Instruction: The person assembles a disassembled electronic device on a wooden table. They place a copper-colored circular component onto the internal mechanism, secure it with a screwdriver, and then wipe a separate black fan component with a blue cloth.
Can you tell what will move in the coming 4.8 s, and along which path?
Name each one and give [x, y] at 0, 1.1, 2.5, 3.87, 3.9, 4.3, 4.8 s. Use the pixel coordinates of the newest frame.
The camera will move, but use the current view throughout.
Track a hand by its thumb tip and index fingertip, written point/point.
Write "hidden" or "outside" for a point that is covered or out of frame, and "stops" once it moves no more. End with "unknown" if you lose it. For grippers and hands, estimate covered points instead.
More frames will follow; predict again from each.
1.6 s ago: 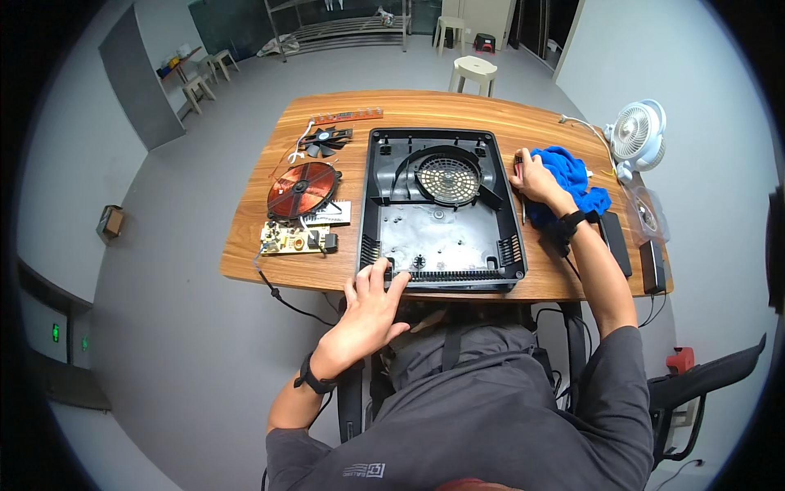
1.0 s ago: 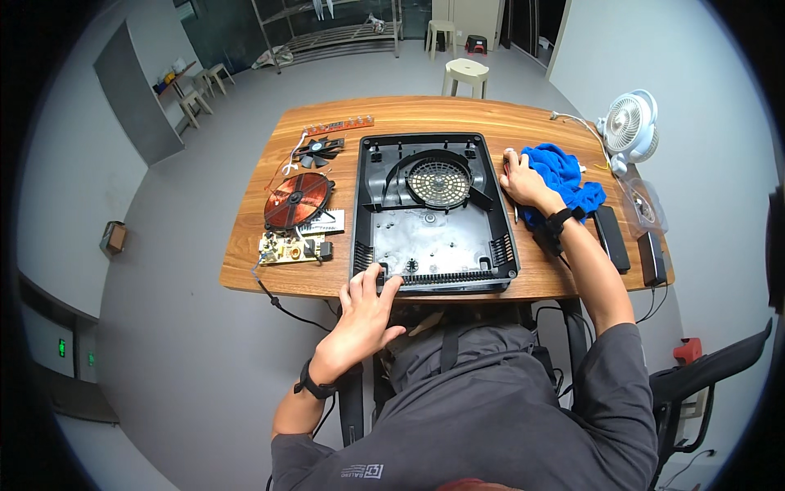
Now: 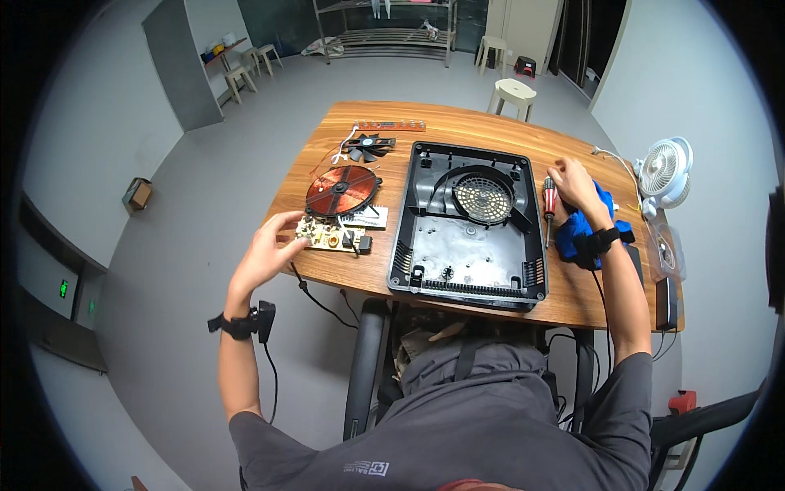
round copper induction coil: [341, 190] [341, 190] [354, 173] [486, 170] [486, 172] [480, 183] [475, 185]
main circuit board with heatsink: [335, 234] [335, 234] [338, 237] [473, 236] [474, 236] [474, 244] [471, 248]
left hand: [306, 241]/[302, 215] [315, 203]/[311, 204] [328, 258]/[326, 220] [449, 253]/[453, 217] [451, 252]/[455, 216] [454, 260]/[457, 225] [451, 265]/[454, 230]
right hand: [548, 171]/[556, 163] [361, 175]/[371, 190] [383, 149]/[376, 159] [524, 159]/[517, 165] [524, 160]/[515, 165] [514, 169]/[510, 172] [510, 172]/[505, 176]

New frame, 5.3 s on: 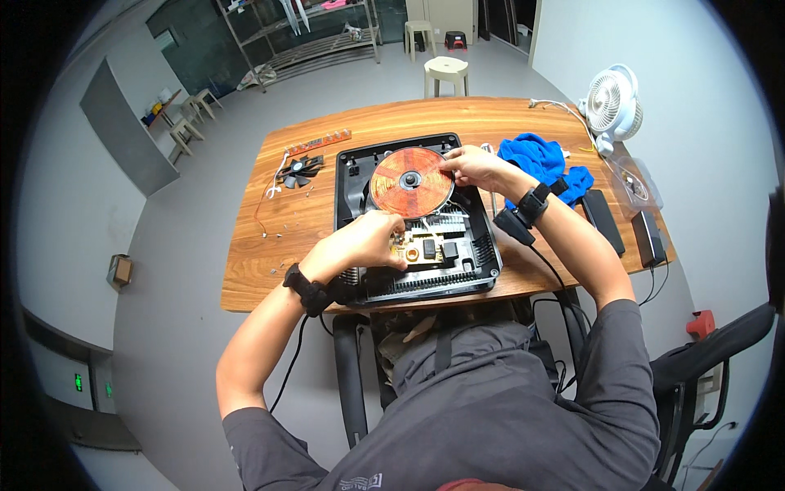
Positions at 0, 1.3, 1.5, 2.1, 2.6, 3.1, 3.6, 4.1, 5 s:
left hand: [403, 265]/[399, 233] [354, 258]/[352, 241] [361, 271]/[361, 255] [369, 266]/[372, 259] [366, 273]/[369, 259] [366, 273]/[373, 262] [366, 273]/[373, 262] [367, 275]/[372, 263] [361, 271]/[360, 263]
right hand: [438, 164]/[437, 169] [448, 228]/[452, 212] [447, 249]/[444, 224] [458, 260]/[450, 239] stops

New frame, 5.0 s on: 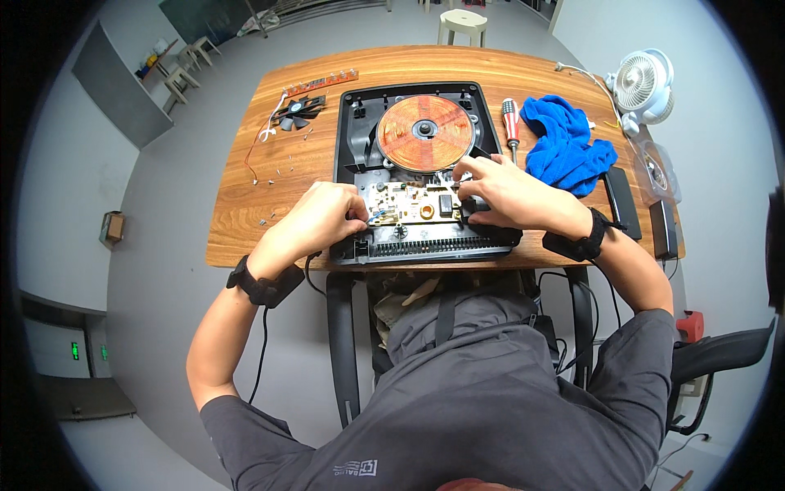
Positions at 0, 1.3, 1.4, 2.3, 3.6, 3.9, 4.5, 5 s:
red and white screwdriver: [512, 124] [512, 125] [511, 125] [513, 91] [424, 94] [424, 106] [423, 114] [426, 116]
left hand: [361, 227]/[361, 218] [337, 183]/[335, 178] [312, 168]/[312, 162] [288, 171]/[286, 172] [371, 190]/[370, 181] [378, 193]/[377, 182] [382, 193]/[380, 185] [380, 194]/[383, 180]
right hand: [475, 217]/[465, 200] [503, 115]/[526, 107] [501, 117]/[524, 110] [502, 87]/[516, 68] [412, 106]/[420, 70] [408, 124]/[418, 82] [407, 132]/[418, 91] [408, 137]/[420, 97]

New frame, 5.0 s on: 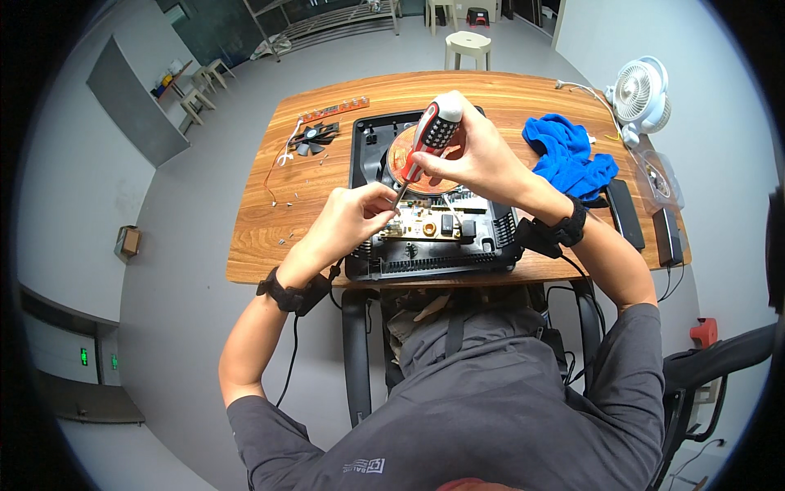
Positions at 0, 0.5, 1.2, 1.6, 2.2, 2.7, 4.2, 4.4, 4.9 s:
red and white screwdriver: [429, 142] [439, 140] [412, 155] [399, 165] [394, 174] [386, 178] [367, 193] [369, 200] [378, 198]
small metal screw: [395, 207] [399, 207] [385, 220] [379, 231] [381, 238] stops
left hand: [391, 214]/[394, 202] [364, 242]/[368, 226] [371, 244]/[373, 239] stops
right hand: [414, 162]/[424, 125] [424, 157]/[436, 125] [402, 173]/[411, 143] [387, 186]/[395, 152] [384, 196]/[390, 164] [378, 203]/[384, 169] [354, 190]/[360, 163] [351, 190]/[354, 168] [351, 187]/[385, 162]

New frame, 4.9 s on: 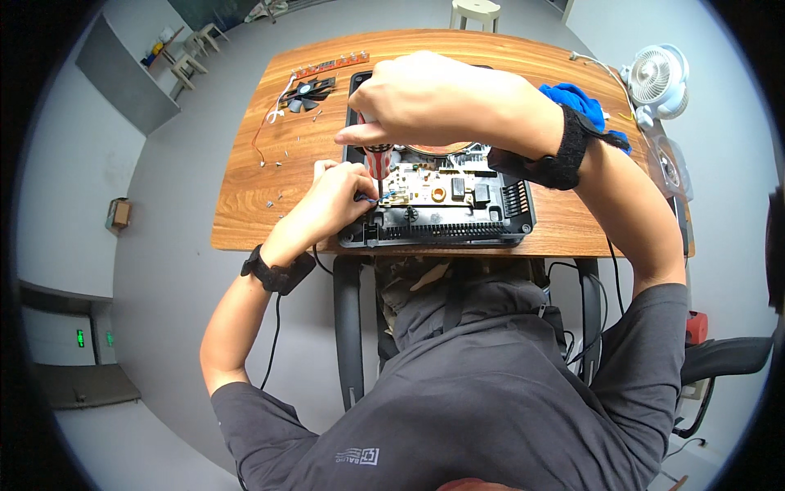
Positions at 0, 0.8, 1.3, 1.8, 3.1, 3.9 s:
red and white screwdriver: [378, 155] [379, 165] [377, 166] [383, 176] [372, 160] [373, 179]
right hand: [348, 141]/[388, 114] [358, 144]/[376, 111] [362, 140]/[373, 121] [369, 152]/[377, 127] [385, 148]/[369, 131] [350, 157]/[382, 136]

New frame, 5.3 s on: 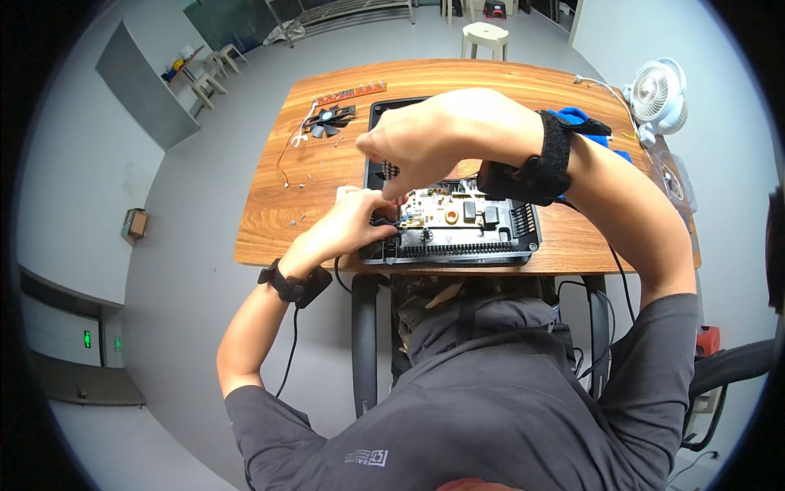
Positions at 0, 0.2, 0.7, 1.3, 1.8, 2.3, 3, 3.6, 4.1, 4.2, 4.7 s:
red and white screwdriver: [391, 178] [391, 199] [401, 194] [399, 195] [398, 198] [388, 139] [402, 111] [408, 106] [407, 103] [408, 105] [433, 103]
small metal screw: hidden hidden hidden hidden hidden [338, 151] [343, 149] [344, 139] [340, 137] [340, 141] [365, 135]
left hand: [390, 233]/[392, 215] [371, 198]/[376, 189] [321, 162]/[322, 159] [317, 164]/[318, 160] [322, 161]/[320, 160] [338, 158]/[334, 157] [337, 145]/[344, 145] [338, 140]/[344, 137] [333, 137]/[344, 137] [340, 135]/[352, 133] [395, 234]/[400, 172]
right hand: [388, 185]/[406, 163] [398, 189]/[406, 179] [396, 189]/[423, 169] [393, 182]/[417, 161] [398, 181]/[411, 171] [388, 140]/[394, 121] [407, 106]/[413, 90] [416, 96]/[422, 86] [416, 94]/[422, 88] [418, 93]/[424, 87] [442, 93]/[449, 86]

